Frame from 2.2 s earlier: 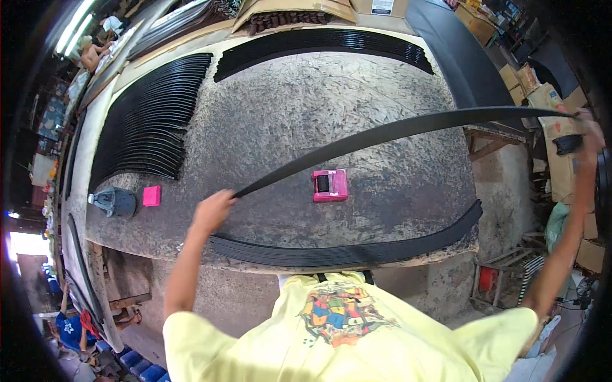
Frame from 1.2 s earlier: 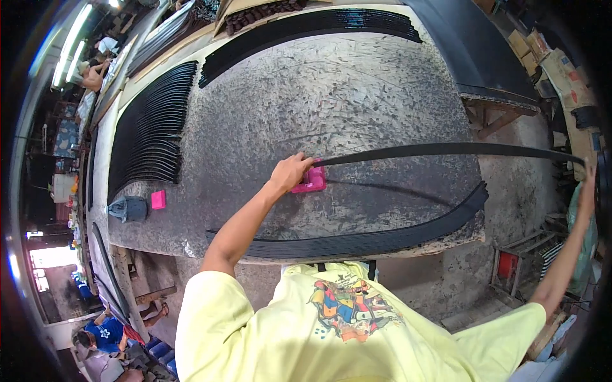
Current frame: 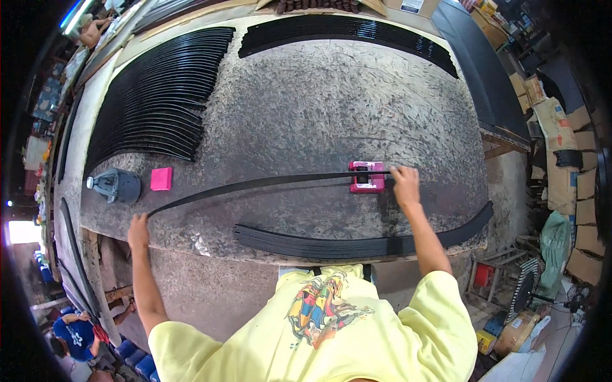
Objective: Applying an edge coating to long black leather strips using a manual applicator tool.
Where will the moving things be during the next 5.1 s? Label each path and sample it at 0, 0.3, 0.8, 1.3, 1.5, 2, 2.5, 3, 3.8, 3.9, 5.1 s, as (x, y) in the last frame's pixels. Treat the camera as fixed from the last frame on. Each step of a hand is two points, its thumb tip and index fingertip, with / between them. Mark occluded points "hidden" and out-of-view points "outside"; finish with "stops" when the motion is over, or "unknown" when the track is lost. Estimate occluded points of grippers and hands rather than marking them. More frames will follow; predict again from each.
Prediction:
long black leather strip: (263, 181) (220, 188) (315, 121) (386, 87) (382, 84) (388, 88) (370, 73) (368, 43) (385, 48) (386, 48) (356, 46)
left hand: (141, 223)/(143, 213) (96, 232)/(96, 223) (154, 188)/(155, 183) (282, 92)/(278, 86) (285, 111)/(281, 114) (268, 133)/(264, 128) (345, 94)/(342, 81) unknown
right hand: (398, 178)/(391, 167) (341, 181)/(332, 171) (404, 157)/(404, 150) (441, 135)/(442, 130) (431, 145)/(429, 140) (449, 142)/(453, 142) (390, 100)/(393, 89) (387, 65)/(391, 59) (441, 82)/(449, 82) (442, 83)/(451, 82) (337, 60)/(338, 53)

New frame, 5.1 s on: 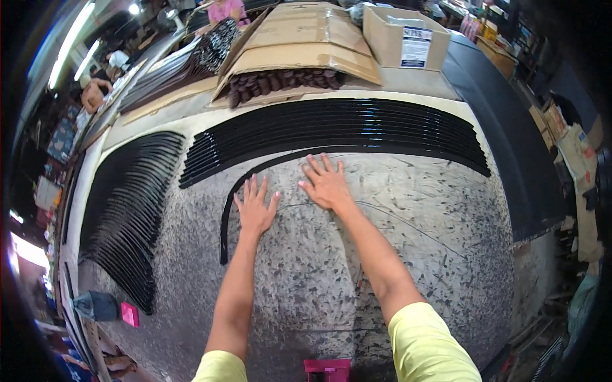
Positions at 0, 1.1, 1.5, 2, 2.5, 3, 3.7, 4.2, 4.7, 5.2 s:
long black leather strip: hidden hidden hidden outside outside (400, 376) (429, 362) (399, 365) (360, 373) (204, 369)
right hand: (302, 183)/(306, 166) (380, 171)/(393, 156) (376, 193)/(386, 178) (373, 375)/(378, 365) outside (373, 381)/(377, 365) (344, 370)/(336, 361) (336, 370)/(327, 361) (343, 368)/(334, 361) (350, 369)/(337, 361)

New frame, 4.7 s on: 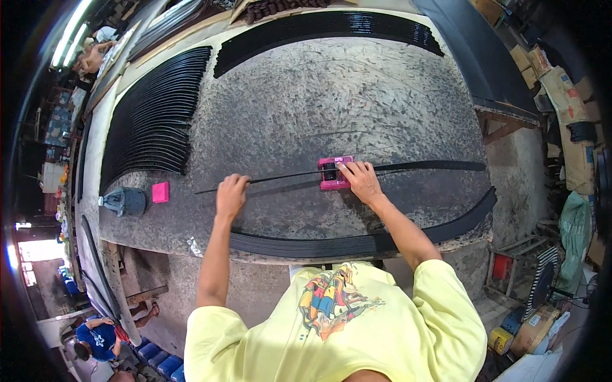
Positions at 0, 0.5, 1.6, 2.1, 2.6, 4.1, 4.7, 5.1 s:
long black leather strip: (363, 169) (234, 191) (487, 113) (489, 123) (479, 158) (199, 194) (292, 113) (335, 73)
left hand: (246, 185)/(247, 179) (149, 218)/(148, 213) (317, 157)/(314, 150) (358, 147)/(353, 142) (335, 165)/(333, 160) (110, 239)/(110, 230) (166, 180)/(168, 175) (213, 108)/(215, 108)

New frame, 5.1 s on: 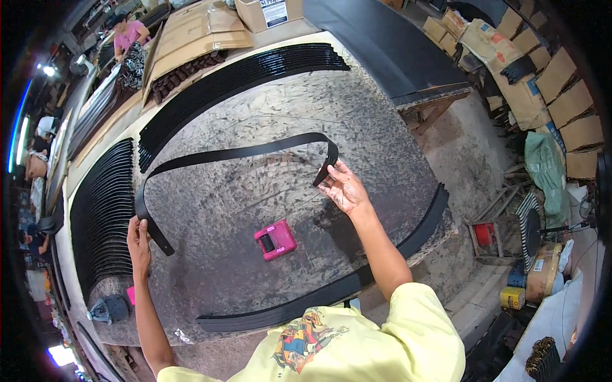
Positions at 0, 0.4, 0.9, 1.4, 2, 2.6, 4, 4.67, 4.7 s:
long black leather strip: (232, 153) (209, 173) (186, 185) (196, 198) (241, 160) (270, 135) (240, 100) (252, 91) (253, 91)
left hand: (144, 220)/(146, 219) (123, 237)/(124, 232) (109, 259)/(107, 253) (116, 257)/(114, 250) (149, 198)/(150, 195) (179, 218)/(184, 218) (232, 121)/(225, 110) (227, 123)/(219, 114) (226, 123)/(218, 114)
right hand: (331, 167)/(332, 160) (310, 184)/(306, 173) (305, 201)/(296, 187) (307, 201)/(301, 188) (335, 156)/(334, 146) (374, 149)/(373, 151) (289, 96)/(295, 86) (332, 82)/(344, 75) (337, 80)/(349, 74)

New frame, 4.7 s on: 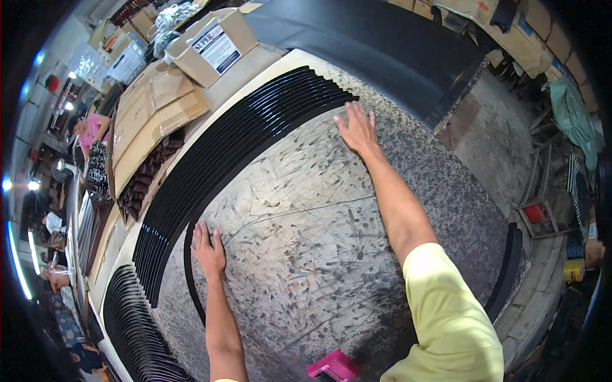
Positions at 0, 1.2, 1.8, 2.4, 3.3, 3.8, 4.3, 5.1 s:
long black leather strip: (235, 167) (211, 201) (199, 213) (193, 219) (206, 197) stops
long black leather strip: hidden hidden hidden hidden hidden hidden (406, 369) (402, 334)
left hand: (217, 232)/(203, 222) (215, 274)/(198, 270) (189, 277)/(176, 269) (172, 302)/(163, 303) (160, 305)/(157, 305) (234, 356)/(223, 351) outside outside
right hand: (337, 117)/(349, 102) (218, 241)/(211, 227) (210, 233)/(207, 218) (212, 230)/(209, 213) (214, 227)/(212, 210) (315, 273)/(314, 250) (413, 360)/(414, 354) (393, 326)/(394, 312)

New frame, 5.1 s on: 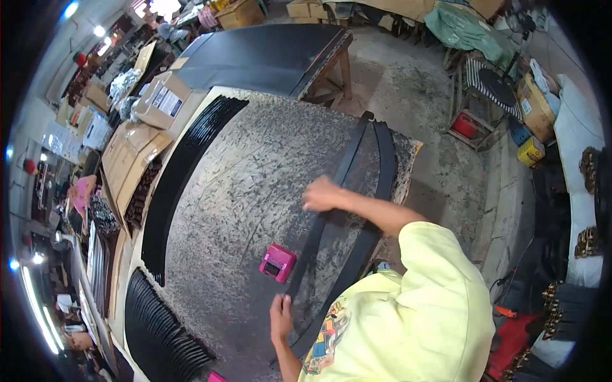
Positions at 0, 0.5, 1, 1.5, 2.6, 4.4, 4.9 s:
long black leather strip: (320, 220) (316, 189) (304, 210) (306, 207) (241, 349) (334, 126) (295, 218)
left hand: (286, 300)/(286, 304) (273, 254)/(271, 248) (262, 290)/(261, 282) (268, 279)/(267, 273) outside (276, 249)/(273, 246) (256, 322)/(254, 315)
right hand: (308, 213)/(308, 206) (290, 242)/(275, 242) (287, 253)/(274, 253) (286, 257)/(272, 258) (288, 254)/(272, 259) (431, 5)/outside (376, 100)/(359, 93)

